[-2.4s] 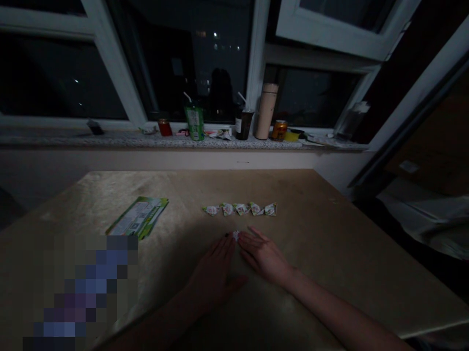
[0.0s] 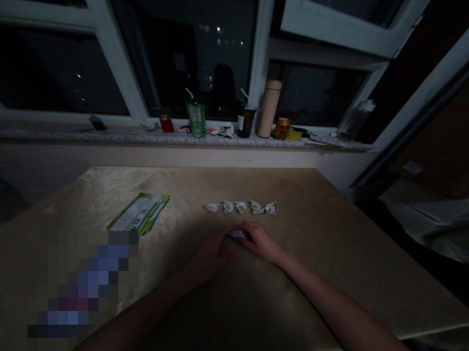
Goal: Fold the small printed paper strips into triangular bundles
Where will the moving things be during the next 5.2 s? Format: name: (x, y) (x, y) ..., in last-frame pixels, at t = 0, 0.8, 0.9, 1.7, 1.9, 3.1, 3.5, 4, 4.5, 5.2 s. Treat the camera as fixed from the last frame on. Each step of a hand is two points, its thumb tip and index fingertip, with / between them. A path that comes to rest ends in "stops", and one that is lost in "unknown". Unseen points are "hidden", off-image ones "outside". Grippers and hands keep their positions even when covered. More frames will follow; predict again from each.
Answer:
green and white printed folded paper: (237, 234) (233, 236) (233, 237) (234, 239) (234, 239) (232, 242) (231, 239) (232, 238) (232, 244) (232, 240)
left hand: (231, 251)/(234, 228) (238, 251)/(239, 237) (238, 251)/(240, 240) (236, 252)/(242, 247) (236, 253)/(242, 246) (229, 243)/(236, 236) (227, 237)/(227, 222) (227, 239)/(225, 235) (231, 239)/(232, 240) (236, 250)/(236, 251)
right hand: (237, 239)/(234, 233) (231, 242)/(237, 242) (231, 243)/(237, 243) (232, 246)/(236, 245) (232, 246)/(236, 246) (236, 242)/(231, 247) (237, 235)/(230, 233) (239, 236)/(231, 237) (237, 241)/(235, 246) (237, 244)/(236, 237)

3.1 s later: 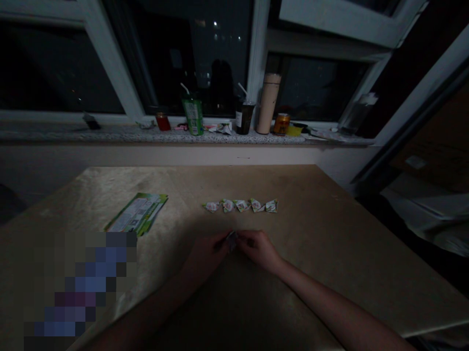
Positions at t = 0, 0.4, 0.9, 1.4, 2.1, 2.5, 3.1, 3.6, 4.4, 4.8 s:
green and white printed folded paper: (232, 241) (231, 238) (231, 237) (232, 243) (232, 239) (237, 246) (236, 249) (234, 239) (234, 230) (234, 236)
left hand: (229, 243)/(236, 235) (227, 236)/(227, 221) (227, 239)/(225, 234) (230, 238)/(232, 239) (237, 249)/(237, 250) (240, 252)/(237, 258) (241, 254)/(236, 260) (238, 245)/(238, 249) (233, 232)/(235, 242) (231, 232)/(233, 229)
right hand: (237, 241)/(231, 246) (237, 234)/(230, 232) (239, 235)/(231, 236) (237, 240)/(235, 245) (237, 243)/(236, 236) (235, 235)/(242, 246) (232, 242)/(239, 249) (237, 235)/(237, 242) (235, 233)/(236, 238) (232, 244)/(239, 254)

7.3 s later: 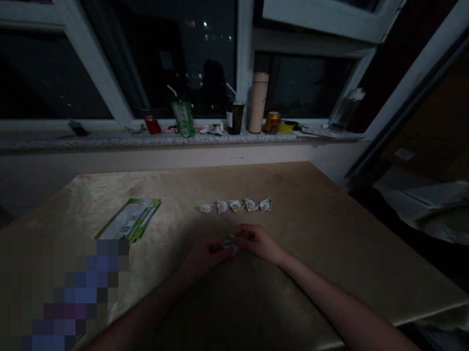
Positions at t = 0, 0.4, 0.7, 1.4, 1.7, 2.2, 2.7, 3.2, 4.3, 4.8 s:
green and white printed folded paper: (230, 245) (231, 246) (232, 246) (231, 243) (229, 245) (231, 239) (231, 241) (230, 240) (230, 240) (228, 233)
left hand: (233, 251)/(230, 259) (234, 251)/(232, 259) (234, 250)/(232, 260) (237, 252)/(234, 257) (235, 254)/(232, 252) (227, 243)/(229, 235) (227, 244)/(231, 243) (227, 244)/(230, 241) (223, 239)/(225, 235) (227, 240)/(228, 235)
right hand: (232, 240)/(235, 244) (232, 238)/(237, 245) (231, 237)/(237, 245) (231, 235)/(235, 242) (230, 238)/(231, 241) (230, 242)/(232, 241) (229, 244)/(231, 246) (230, 242)/(232, 245) (233, 238)/(233, 239) (235, 242)/(226, 237)

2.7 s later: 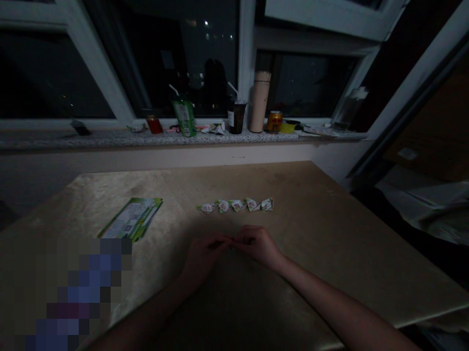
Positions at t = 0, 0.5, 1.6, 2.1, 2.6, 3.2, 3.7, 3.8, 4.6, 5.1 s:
green and white printed folded paper: (232, 241) (231, 240) (231, 239) (230, 232) (230, 233) (228, 236) (228, 233) (229, 232) (231, 234) (225, 237)
left hand: (228, 243)/(233, 243) (228, 243)/(232, 241) (224, 239)/(226, 235) (228, 240)/(230, 235) (229, 239)/(234, 233) (222, 235)/(230, 233) (218, 231)/(230, 233) (217, 230)/(229, 233) (216, 230)/(223, 236) (232, 243)/(231, 235)
right hand: (231, 243)/(233, 246) (231, 242)/(233, 244) (235, 238)/(234, 238) (237, 241)/(228, 237) (233, 238)/(232, 236) (234, 235)/(233, 233) (239, 230)/(235, 232) (240, 229)/(235, 232) (242, 222)/(239, 233) (238, 227)/(236, 242)

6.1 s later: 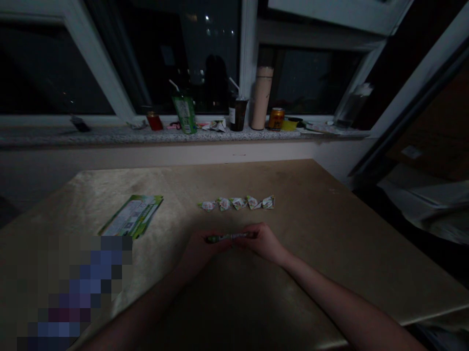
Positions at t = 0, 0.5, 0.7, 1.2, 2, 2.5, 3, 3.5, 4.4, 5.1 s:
left hand: (231, 241)/(228, 244) (232, 240)/(231, 243) (229, 238)/(229, 244) (231, 240)/(229, 247) (226, 234)/(229, 236) (228, 240)/(235, 239) (229, 234)/(231, 239) (231, 234)/(231, 238) stops
right hand: (234, 240)/(235, 246) (233, 240)/(235, 242) (235, 237)/(237, 240) (233, 241)/(236, 247) (233, 233)/(234, 236) (233, 234)/(234, 226) (236, 240)/(233, 227) (238, 239)/(236, 227) (233, 237)/(237, 236) (230, 241)/(229, 234)

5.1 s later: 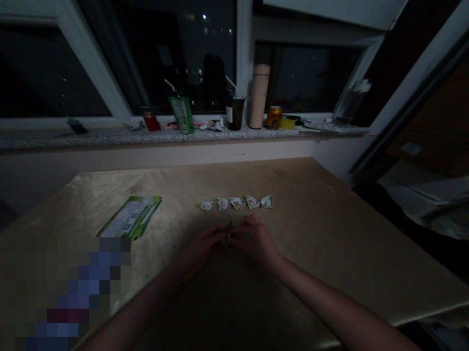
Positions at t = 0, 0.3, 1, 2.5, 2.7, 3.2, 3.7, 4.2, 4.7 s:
left hand: (227, 235)/(230, 234) (228, 236)/(230, 235) (226, 235)/(227, 233) (231, 238)/(235, 246) (228, 234)/(233, 241) (230, 237)/(234, 236) (232, 245)/(236, 234) (229, 238)/(233, 229) (226, 237)/(232, 235)
right hand: (228, 241)/(227, 234) (228, 243)/(227, 239) (230, 235)/(234, 244) (227, 246)/(232, 239) (232, 233)/(232, 235) (234, 229)/(233, 237) (232, 238)/(234, 240) (238, 230)/(235, 232) (240, 228)/(235, 231)

